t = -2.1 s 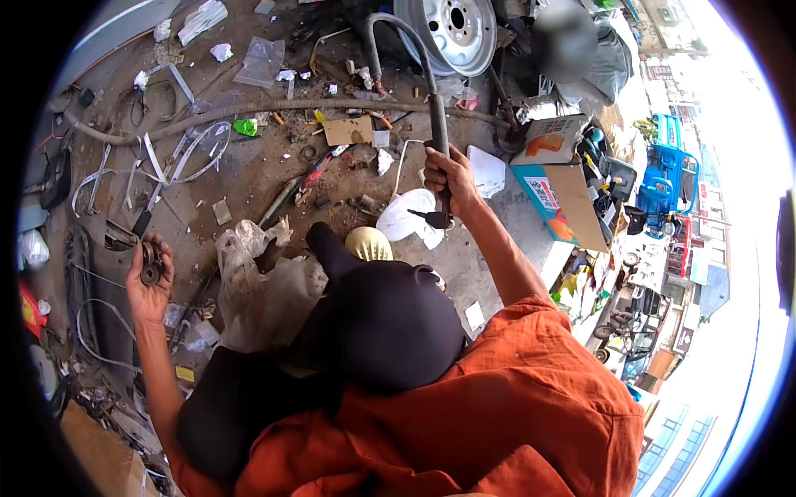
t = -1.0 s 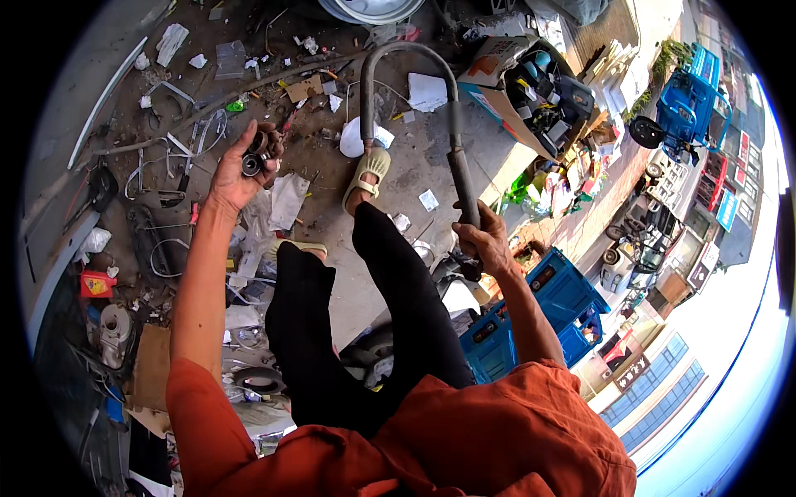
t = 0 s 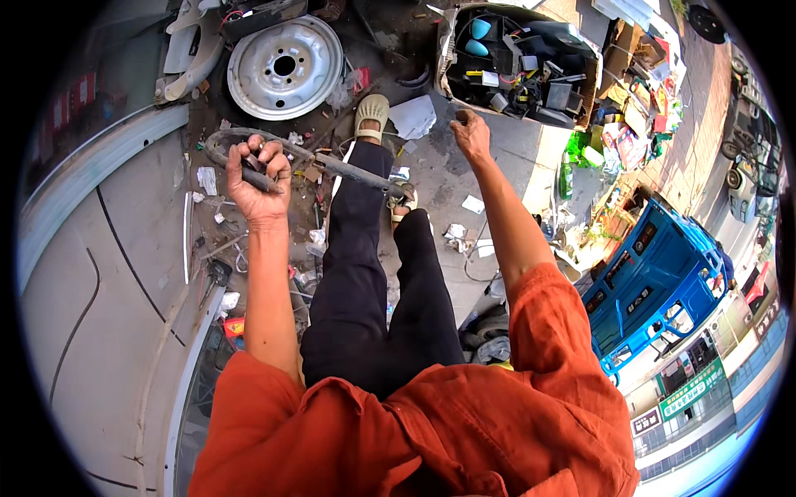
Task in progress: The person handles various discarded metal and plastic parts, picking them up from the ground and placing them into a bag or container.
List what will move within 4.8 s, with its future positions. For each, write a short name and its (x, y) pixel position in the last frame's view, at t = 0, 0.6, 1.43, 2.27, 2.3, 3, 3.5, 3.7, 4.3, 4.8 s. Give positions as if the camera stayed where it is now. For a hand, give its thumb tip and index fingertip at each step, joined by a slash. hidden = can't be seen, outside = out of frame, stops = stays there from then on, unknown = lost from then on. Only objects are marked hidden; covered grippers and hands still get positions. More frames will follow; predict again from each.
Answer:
U-shaped metal pipe: (292, 149) (289, 102) (344, 113) (216, 32) (213, 29) hidden hidden hidden hidden hidden
small round metal bearing parts: (255, 160) (240, 118) (293, 128) (171, 67) (168, 63) hidden hidden hidden hidden hidden
cardboard box of plastic parts: (517, 65) (521, 81) (557, 130) (566, 99) stops
left hand: (234, 152)/(243, 156) (221, 107)/(228, 111) (270, 119)/(282, 119) (152, 72)/(165, 61) (150, 68)/(163, 56) unknown
right hand: (455, 123)/(458, 113) (459, 106)/(458, 110) (534, 204)/(532, 200) outside outside outside unknown

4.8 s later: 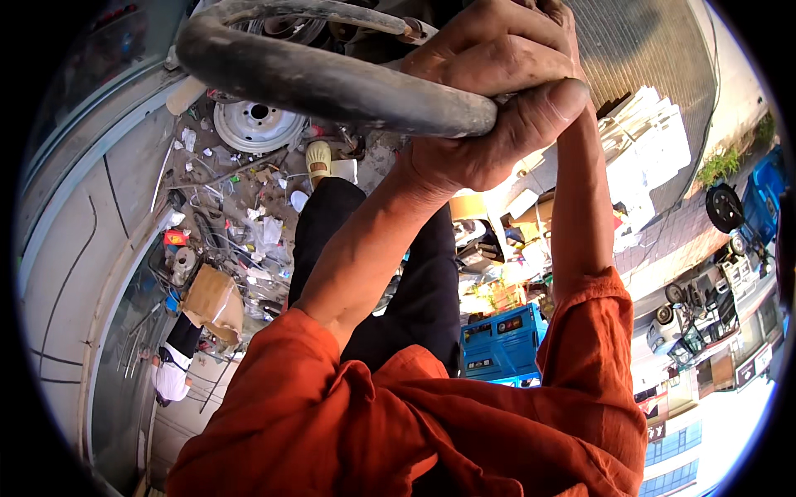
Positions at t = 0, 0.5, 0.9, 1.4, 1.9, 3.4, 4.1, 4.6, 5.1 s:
U-shaped metal pipe: (317, 77) (525, 10) (481, 4) (493, 33) hidden hidden hidden hidden hidden
gray-green woven sack: (490, 59) (485, 46) (486, 68) (528, 59) (477, 29) outside stops
left hand: (584, 97)/(578, 82) (542, 58)/(539, 52) (504, 30)/(503, 24) (440, 58)/(437, 23) (268, 2)/(267, 4) (370, 171)/(376, 165) (361, 149)/(366, 141) (352, 143)/(358, 135) (354, 145)/(360, 137)
right hand: outside (632, 37)/(617, 26) (592, 76)/(574, 67) (663, 67)/(650, 47) (685, 37)/(666, 17) (392, 114)/(392, 112) (418, 50)/(415, 46) (364, 51)/(356, 39) (371, 54)/(361, 41)

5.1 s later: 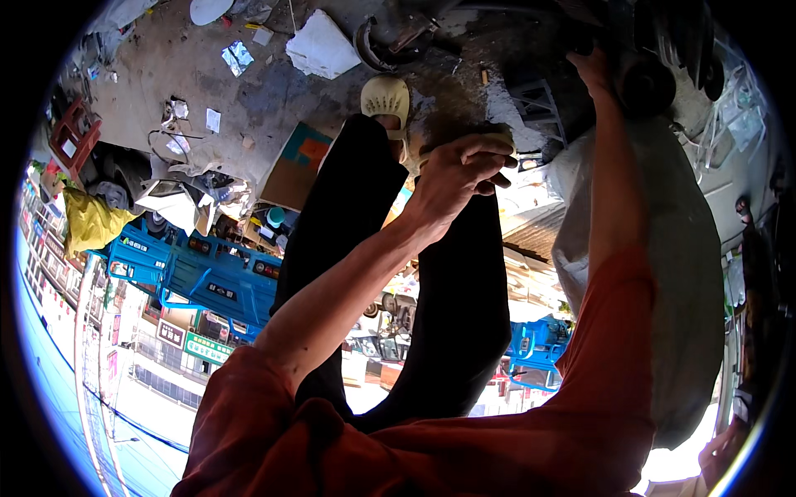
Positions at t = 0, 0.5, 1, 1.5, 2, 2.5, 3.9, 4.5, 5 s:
black round metal horns with bracket: hidden (499, 167) (496, 180) (460, 154) (452, 170) (447, 170) (407, 206) (375, 205) (357, 190)
small dark plastic piece: (439, 60) (439, 60) (439, 60) (439, 60) (449, 61) (506, 88) hidden hidden hidden
curved metal brake shoe: (372, 52) (372, 52) (372, 52) (372, 52) (372, 52) (372, 52) (372, 52) (372, 52) (389, 72)
left hand: (503, 159)/(510, 152) (472, 114)/(510, 129) (465, 119)/(512, 134) (422, 103)/(465, 109) (412, 113)/(462, 118) (404, 114)/(454, 115) (385, 198)/(405, 191) (336, 182)/(352, 165) (309, 175)/(344, 148)
right hand: (569, 51)/(586, 36) (500, 179)/(509, 102) (504, 41)/(498, 24) (498, 109)/(500, 103) (460, 72)/(476, 48) (498, 100)/(520, 75) (308, 258)/(306, 230) (427, 67)/(401, 50) (419, 95)/(403, 67)

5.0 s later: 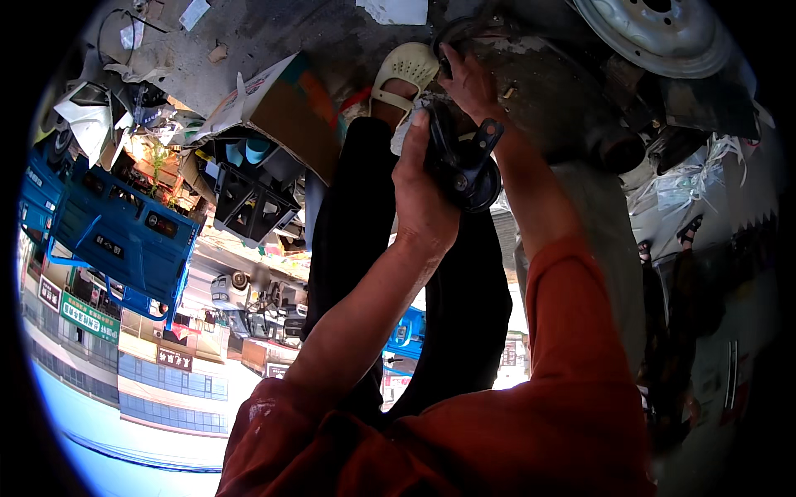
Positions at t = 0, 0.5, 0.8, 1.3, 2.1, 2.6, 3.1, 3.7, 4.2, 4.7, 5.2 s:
gray-green woven sack: (597, 230) (597, 230) (597, 230) (572, 302) (595, 304) (595, 304) (595, 304) (564, 263) (559, 260) (567, 261) (585, 269)
black round metal horns with bracket: (463, 159) (408, 170) (452, 218) (483, 258) (478, 335) (530, 352) (581, 400) (554, 366) hidden hidden hidden
curved metal brake shoe: (445, 47) (558, 234) (582, 423) hidden hidden hidden hidden hidden hidden hidden hidden
left hand: (413, 118)/(447, 108) (370, 136)/(410, 128) (441, 178)/(478, 183) (506, 226)/(513, 231) (462, 298)/(533, 307) (536, 327)/(561, 327) (612, 377)/(601, 388) (578, 361)/(569, 357) (566, 347)/(555, 333) (566, 390)/(571, 337) (206, 317)/(219, 288)
right hand: (445, 78)/(447, 48) (536, 237)/(543, 197) (565, 433)/(574, 390) (565, 376)/(574, 364) (582, 367)/(581, 342) (599, 341)/(590, 323) (576, 387)/(578, 379) (542, 352)/(541, 339) (529, 359)/(527, 346) (562, 375)/(563, 378) (597, 368)/(618, 353)

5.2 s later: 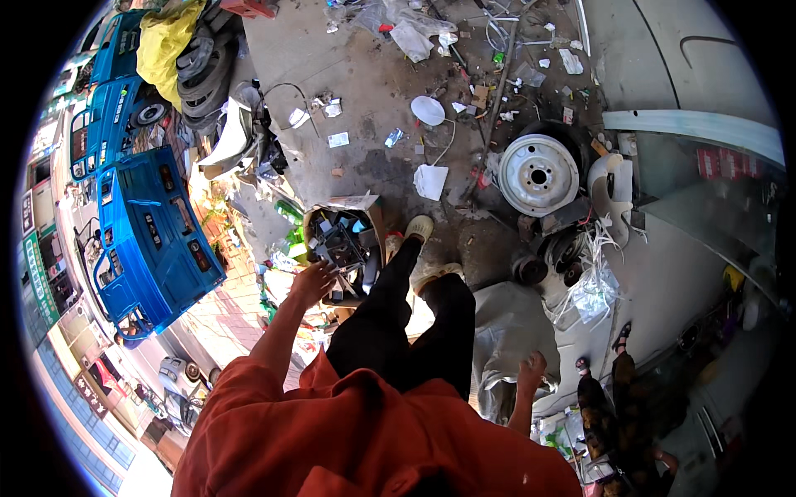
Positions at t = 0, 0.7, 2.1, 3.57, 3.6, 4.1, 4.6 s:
left hand: (321, 268)/(332, 262) (314, 273)/(322, 275) (261, 65)/(270, 70) outside outside outside outside
right hand: (523, 362)/(535, 350) (532, 282)/(531, 274) (448, 50)/(450, 56) outside outside (358, 3)/outside outside

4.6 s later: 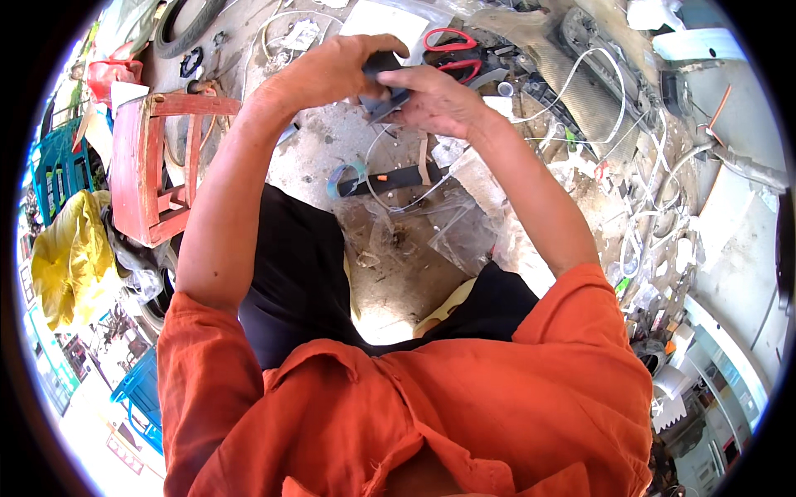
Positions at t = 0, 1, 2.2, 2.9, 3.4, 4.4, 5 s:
flat black plastic cover: (384, 84) (384, 75) (410, 130) hidden hidden hidden hidden
red-handled scissors: (450, 56) (456, 158) (590, 234) (586, 275) (586, 275) (586, 275) hidden
black plastic housing: (466, 70) (478, 140) (483, 163) (478, 146) (538, 169) (530, 197) (537, 157)
clear plastic bag with white paper: (388, 22) (388, 22) (388, 22) (388, 22) (388, 22) (381, 40) (247, 48)
left hand: (382, 90)/(400, 47) (372, 57)/(375, 36) (418, 117)/(417, 121) (445, 143)/(431, 142) (514, 159)/(524, 129) (351, 69)/(347, 68) (276, 44)/(265, 28)
right hand: (387, 76)/(367, 80) (500, 183)/(490, 175) (582, 248)/(586, 232) (572, 230)/(586, 215) (547, 194)/(551, 173) (541, 219)/(548, 210) (548, 185)/(553, 176)

